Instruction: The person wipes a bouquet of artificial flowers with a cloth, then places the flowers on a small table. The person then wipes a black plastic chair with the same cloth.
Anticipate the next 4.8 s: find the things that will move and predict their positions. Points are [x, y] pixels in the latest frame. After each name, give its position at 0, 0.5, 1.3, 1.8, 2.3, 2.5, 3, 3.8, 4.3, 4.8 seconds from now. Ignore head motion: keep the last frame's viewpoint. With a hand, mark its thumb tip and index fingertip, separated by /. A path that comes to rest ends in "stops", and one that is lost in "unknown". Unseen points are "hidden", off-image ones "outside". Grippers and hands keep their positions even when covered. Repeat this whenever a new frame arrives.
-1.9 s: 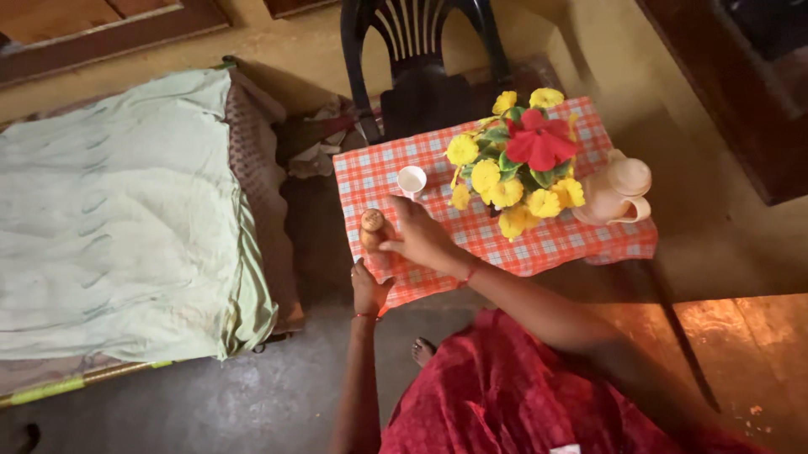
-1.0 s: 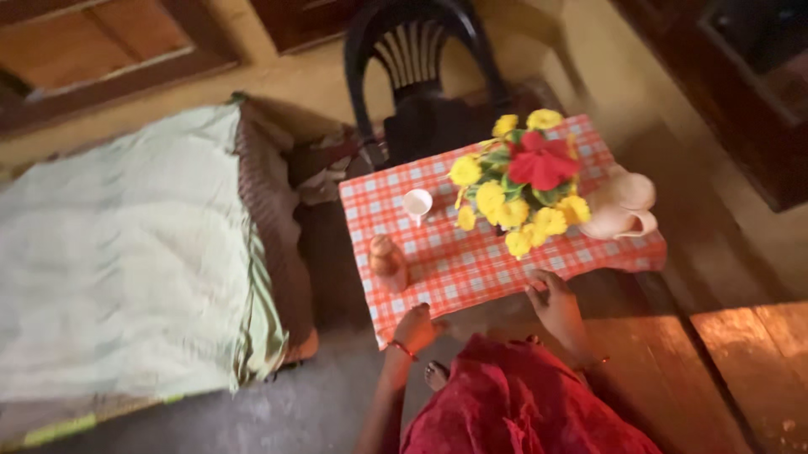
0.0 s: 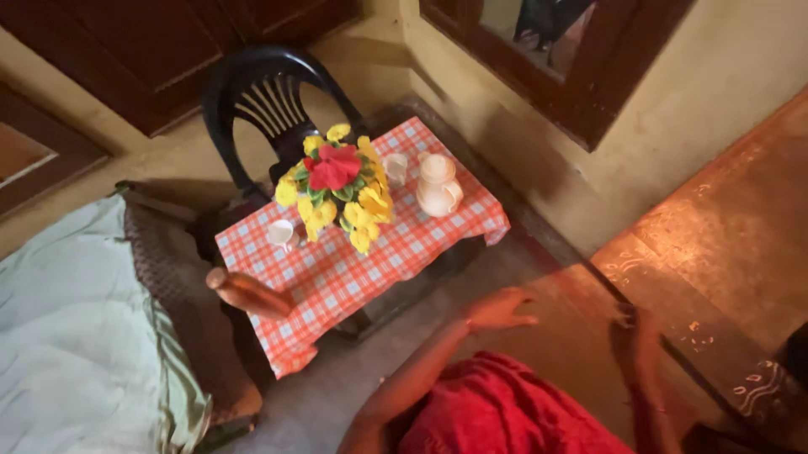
left hand: [535, 322]/[534, 296] [627, 352]/[634, 332] outside outside outside outside outside outside outside outside
right hand: [605, 318]/[615, 301] [725, 428]/[711, 430] outside outside outside outside outside outside outside outside

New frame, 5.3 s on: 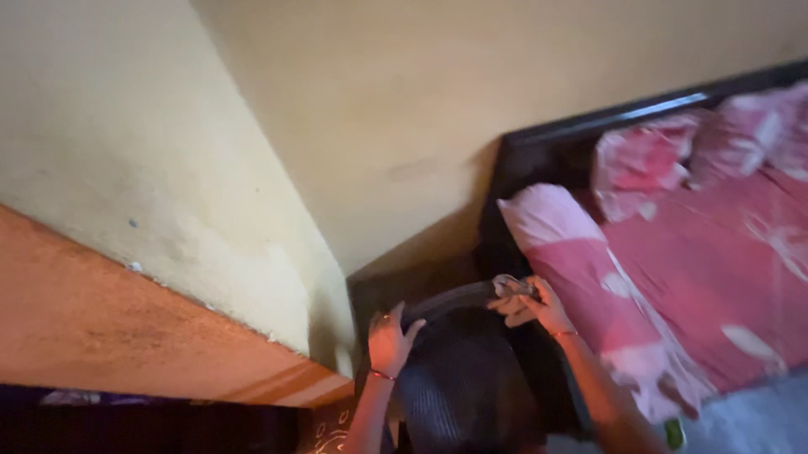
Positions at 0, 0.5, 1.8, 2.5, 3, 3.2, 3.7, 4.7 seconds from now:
black plastic chair: [473, 368] [483, 402] outside outside outside outside outside outside
grey-brown wiping cloth: [511, 298] [531, 332] outside outside hidden hidden outside outside
left hand: [423, 322]/[396, 311] [450, 351]/[425, 344] outside outside unknown
right hand: [516, 294]/[520, 280] [550, 338]/[554, 316] outside unknown

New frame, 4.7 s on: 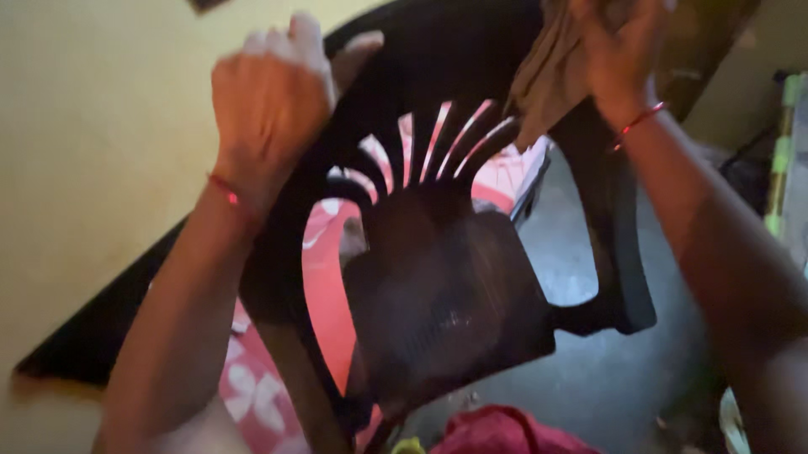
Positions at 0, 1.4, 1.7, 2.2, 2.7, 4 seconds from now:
black plastic chair: [436, 214] [446, 155] [458, 162] stops
grey-brown wiping cloth: [555, 66] [398, 14] [363, 48] [408, 51] [386, 39] [283, 123]
left hand: [371, 48]/[303, 55] [327, 62]/[311, 106] [335, 67]/[326, 105] [336, 76]/[327, 112] [334, 76]/[323, 114] [352, 100]/[313, 135]
right hand: [580, 16]/outside outside [357, 70]/[353, 26] [398, 42]/[399, 4] [364, 43]/[377, 4] [315, 175]/[293, 133]

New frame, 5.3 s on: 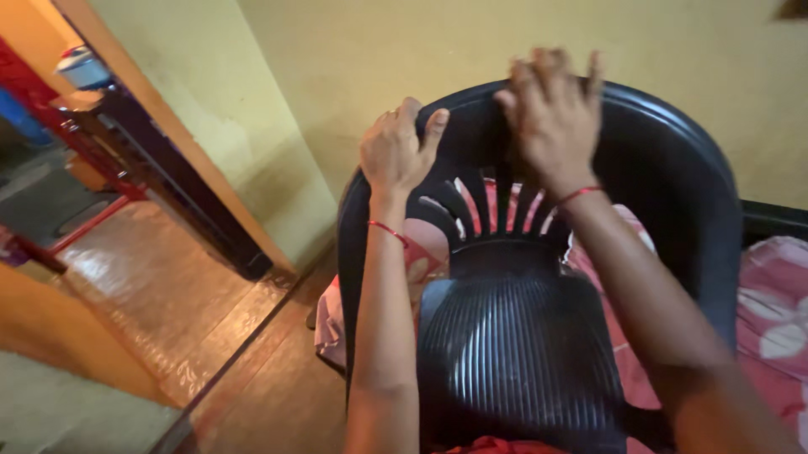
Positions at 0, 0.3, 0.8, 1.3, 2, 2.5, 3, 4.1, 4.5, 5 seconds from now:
black plastic chair: [518, 265] [516, 261] [524, 258] [518, 257] [529, 251] [529, 253] [542, 249] [528, 240] [529, 242] [526, 252]
grey-brown wiping cloth: [537, 107] [628, 121] [676, 104] [628, 44] [583, 84] [707, 212] [748, 346] [707, 351] [704, 356] [701, 330]
left hand: [445, 112]/[417, 117] [451, 105]/[419, 117] [449, 99]/[420, 115] [448, 96]/[420, 112] [443, 93]/[419, 109] [442, 91]/[420, 105] [452, 85]/[428, 100] [448, 79]/[426, 83] [410, 186]/[363, 162] [412, 292]/[379, 290]
right hand: [502, 96]/[521, 66] [608, 107]/[640, 75] [712, 16]/[716, 5] [708, 10]/[716, 10] [579, 103]/[584, 54] [682, 255]/[689, 222] [716, 385]/[728, 348] [689, 382]/[696, 378] [685, 381]/[695, 374] [690, 353]/[693, 351]

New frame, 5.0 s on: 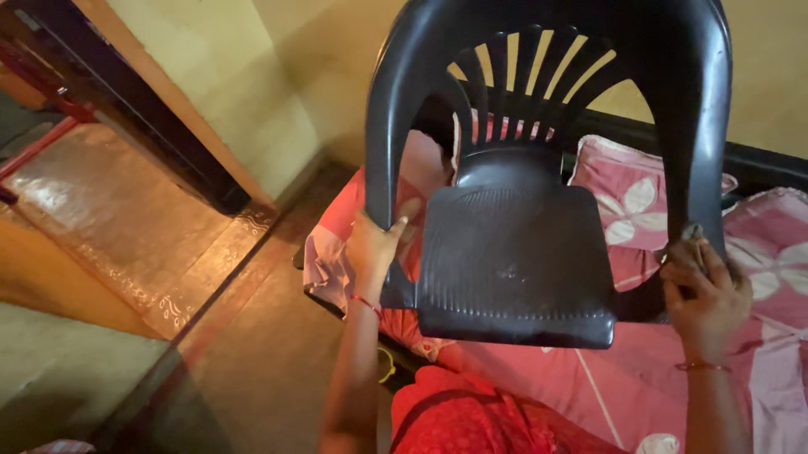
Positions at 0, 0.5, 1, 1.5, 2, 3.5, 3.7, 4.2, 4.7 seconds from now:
black plastic chair: [524, 177] [514, 176] [528, 170] [531, 158] [532, 159] [518, 160] [517, 158] [513, 159] [512, 147]
grey-brown wiping cloth: [688, 252] [680, 272] [538, 182] outside [418, 71] outside outside [361, 139] outside
left hand: [405, 219]/[370, 217] [377, 198]/[373, 205] [414, 211]/[378, 200] [398, 213]/[368, 202] [401, 206]/[378, 199] [390, 211]/[367, 199] [393, 209]/[368, 202] [391, 203]/[365, 201] [389, 210]/[359, 194]
right hand: [673, 273]/[677, 272] [658, 282]/[654, 277] [575, 146]/[565, 141] [554, 4]/outside [421, 96]/[408, 82] outside outside [347, 150]/[355, 148] outside

